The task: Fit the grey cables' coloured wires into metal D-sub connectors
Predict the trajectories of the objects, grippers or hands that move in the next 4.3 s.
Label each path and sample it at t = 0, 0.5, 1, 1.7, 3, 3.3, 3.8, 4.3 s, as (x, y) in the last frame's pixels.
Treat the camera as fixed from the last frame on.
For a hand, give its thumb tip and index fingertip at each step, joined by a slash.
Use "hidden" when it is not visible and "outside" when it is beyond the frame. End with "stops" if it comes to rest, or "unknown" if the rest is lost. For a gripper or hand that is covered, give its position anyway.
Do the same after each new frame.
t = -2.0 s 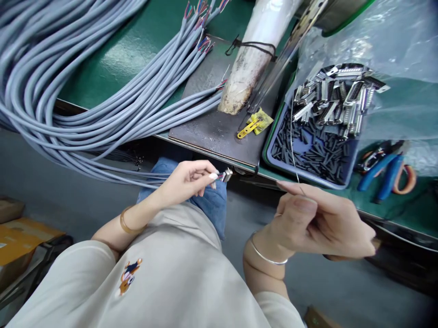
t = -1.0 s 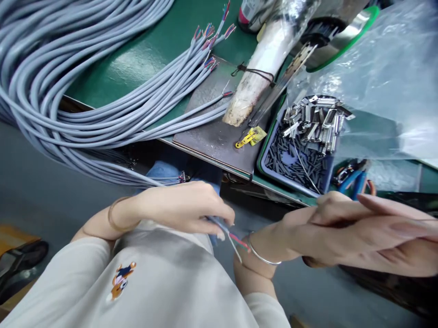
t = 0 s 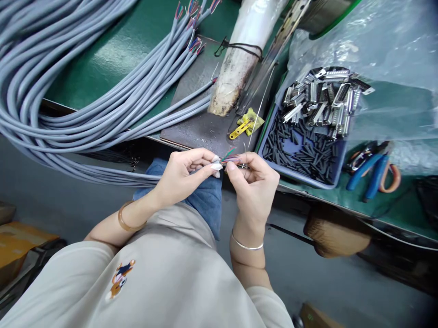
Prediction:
grey cable with coloured wires: (216, 163) (211, 160) (210, 166) (213, 168) (213, 166) (211, 165) (215, 171) (207, 175)
thin solder wire: (252, 135) (249, 133) (243, 135) (245, 134) (246, 134) (245, 136) (248, 140) (244, 138)
left hand: (230, 171)/(219, 166) (230, 169)/(213, 165) (225, 172)/(211, 173) (227, 179)/(217, 175) (222, 179)/(216, 170) (214, 170)/(218, 167) (213, 175)/(222, 175) (224, 180)/(220, 175)
right hand: (225, 162)/(225, 165) (222, 161)/(221, 162) (220, 163)/(219, 164) (221, 164)/(224, 168) (223, 164)/(223, 166) (221, 168)/(219, 166) (224, 171)/(225, 171) (224, 169)/(222, 173)

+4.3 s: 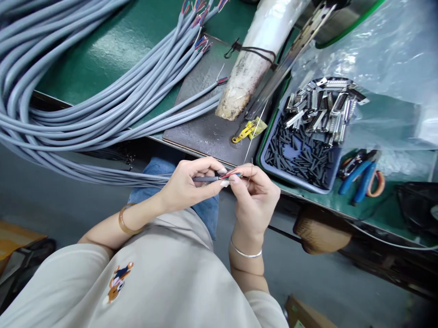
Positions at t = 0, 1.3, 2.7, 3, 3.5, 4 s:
grey cable with coloured wires: (211, 179) (214, 176) (212, 169) (212, 169) (209, 176) (211, 168)
thin solder wire: (250, 143) (249, 145) (255, 151) (255, 150) (253, 146) (251, 145)
left hand: (229, 184)/(224, 179) (230, 183)/(212, 183) (230, 177)/(209, 175) (230, 175)/(209, 174) (225, 181)/(222, 181) (227, 174)/(209, 173)
right hand: (229, 174)/(226, 177) (225, 179)/(224, 173) (224, 178)/(223, 174) (223, 177)/(220, 175) (227, 176)/(228, 186) (234, 173)/(232, 168)

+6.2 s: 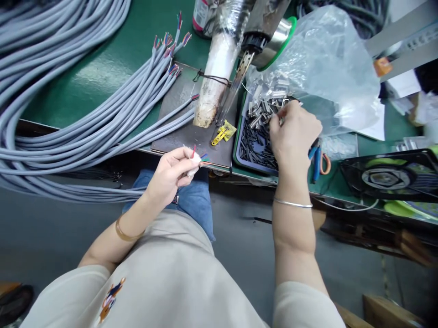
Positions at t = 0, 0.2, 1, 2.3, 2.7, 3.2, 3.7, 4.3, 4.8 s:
grey cable with coloured wires: (193, 163) (186, 162) (197, 163) (201, 158) (199, 152) stops
metal D-sub connector: hidden hidden (289, 137) (222, 153) (217, 147) (216, 146) stops
left hand: (205, 162)/(196, 166) (196, 159)/(187, 163) (209, 164)/(199, 167) (210, 159)/(200, 164) (209, 151)/(203, 157) stops

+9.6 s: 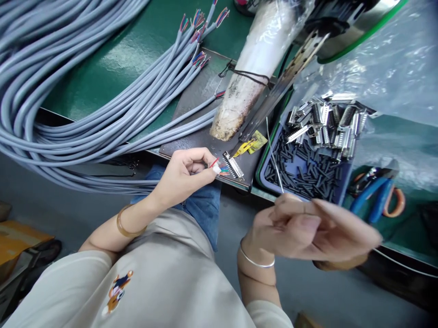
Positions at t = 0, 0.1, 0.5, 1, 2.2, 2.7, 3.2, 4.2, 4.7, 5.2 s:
metal D-sub connector: (233, 165) (232, 166) (230, 157) (231, 162) (229, 157) (229, 157) (230, 156) (229, 157) (227, 157) (228, 153)
thin solder wire: (274, 159) (274, 158) (256, 152) (260, 151) (253, 154) (254, 153) (255, 152) (256, 154) (259, 150) (254, 149)
left hand: (223, 170)/(216, 175) (221, 171)/(215, 175) (221, 166)/(215, 171) (222, 169)/(215, 173) (224, 164)/(217, 168) (229, 164)/(215, 168) (229, 161)/(217, 169) (226, 163)/(217, 168) (225, 165)/(216, 169) (225, 159)/(216, 168)
right hand: (239, 185)/(245, 180) (233, 185)/(242, 179) (234, 174)/(237, 175) (230, 177)/(234, 181) (230, 171)/(234, 175) (230, 170)/(233, 174) (230, 170)/(233, 174) (226, 171)/(231, 178) (231, 170)/(233, 174) (227, 168)/(231, 170)

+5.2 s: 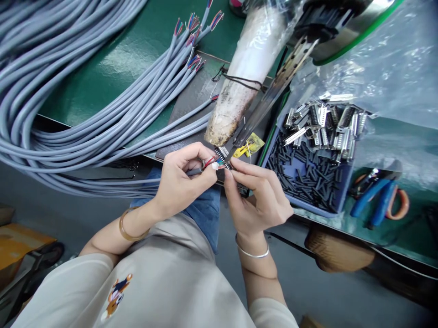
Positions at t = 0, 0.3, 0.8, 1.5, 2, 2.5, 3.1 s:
grey cable with coloured wires: (205, 168) (204, 168) (204, 168) (204, 185) (202, 191) (200, 182) (203, 171)
metal D-sub connector: (223, 158) (222, 161) (223, 161) (222, 178) (218, 184) (214, 178) (225, 160)
thin solder wire: (249, 153) (250, 157) (253, 153) (252, 163) (250, 174) (258, 162) (248, 161)
left hand: (220, 164)/(211, 173) (218, 168)/(211, 173) (221, 167)/(210, 173) (216, 196)/(217, 175) (220, 203)/(219, 196) (226, 198)/(210, 185) (216, 169)/(215, 172)
right hand: (223, 172)/(227, 175) (221, 175)/(224, 182) (225, 175)/(229, 184) (224, 180)/(225, 185) (219, 195)/(218, 200) (243, 189)/(248, 185) (227, 176)/(229, 182)

